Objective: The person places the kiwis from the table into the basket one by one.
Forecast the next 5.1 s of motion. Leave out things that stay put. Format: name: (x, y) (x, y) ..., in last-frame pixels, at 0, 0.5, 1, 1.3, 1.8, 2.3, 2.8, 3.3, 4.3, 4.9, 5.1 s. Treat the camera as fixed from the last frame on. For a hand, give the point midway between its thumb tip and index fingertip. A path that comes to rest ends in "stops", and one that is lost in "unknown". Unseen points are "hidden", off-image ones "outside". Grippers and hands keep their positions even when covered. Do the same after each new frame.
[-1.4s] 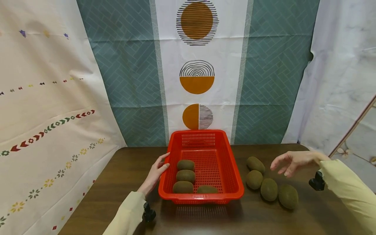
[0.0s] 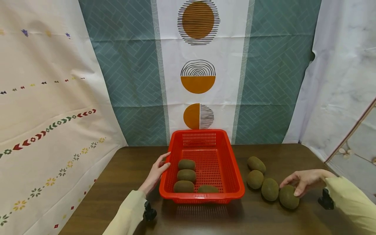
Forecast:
brown kiwi: (289, 197) (290, 195) (286, 187) (284, 179) (269, 165) (255, 151) (236, 139) (207, 136) (189, 150) (191, 154) (190, 154)
right hand: (287, 191) (291, 190) (288, 181) (285, 175) (271, 160) (258, 150) (238, 139) (210, 136) (191, 151) (192, 154) (191, 154)

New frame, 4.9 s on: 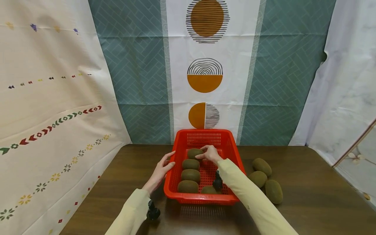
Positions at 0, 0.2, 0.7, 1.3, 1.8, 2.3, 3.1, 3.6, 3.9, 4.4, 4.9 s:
right hand: (196, 153) (196, 154) (195, 155) (197, 152) (198, 145) (212, 139) (250, 146) (264, 154) (267, 159) (262, 162) (261, 162)

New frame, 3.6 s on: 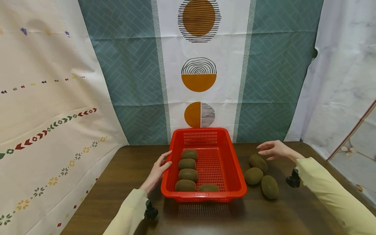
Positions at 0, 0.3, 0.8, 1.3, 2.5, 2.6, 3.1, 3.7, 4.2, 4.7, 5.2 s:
brown kiwi: (258, 163) (258, 163) (258, 163) (258, 162) (248, 153) (245, 153) (225, 156) (208, 165) (206, 173) (207, 177) (207, 177)
right hand: (258, 151) (262, 156) (257, 159) (256, 159) (247, 148) (244, 148) (222, 152) (203, 162) (202, 169) (202, 174) (202, 174)

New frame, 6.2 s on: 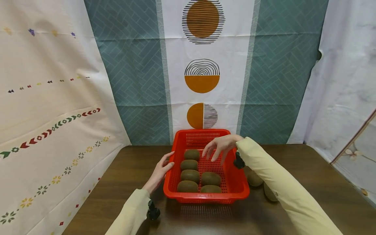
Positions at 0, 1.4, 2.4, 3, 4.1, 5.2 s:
brown kiwi: (254, 179) (254, 179) (255, 178) (255, 177) (252, 156) (232, 140)
right hand: (206, 158) (249, 160) (254, 173) (254, 175) (254, 153) (233, 138)

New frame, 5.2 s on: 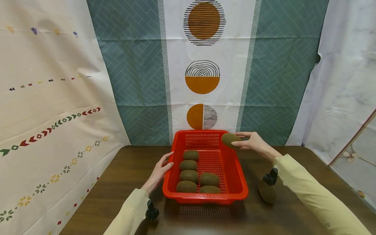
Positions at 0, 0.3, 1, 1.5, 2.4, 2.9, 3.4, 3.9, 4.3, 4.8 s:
brown kiwi: (231, 140) (217, 144) (205, 158) (206, 165) stops
right hand: (232, 139) (218, 142) (203, 156) (205, 162) (205, 166) (206, 159) (210, 146) (235, 144) (253, 160) (269, 176)

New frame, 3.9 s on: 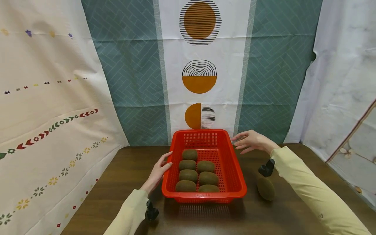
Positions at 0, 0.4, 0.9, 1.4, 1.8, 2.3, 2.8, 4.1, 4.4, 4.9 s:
brown kiwi: (266, 189) (266, 189) (266, 189) (266, 188) (264, 188) (263, 188) (259, 173) (217, 150) (213, 151) (208, 150)
right hand: (233, 142) (251, 158) (267, 174) (265, 182) (260, 183) (258, 182) (254, 167) (212, 147) (207, 148) (203, 149)

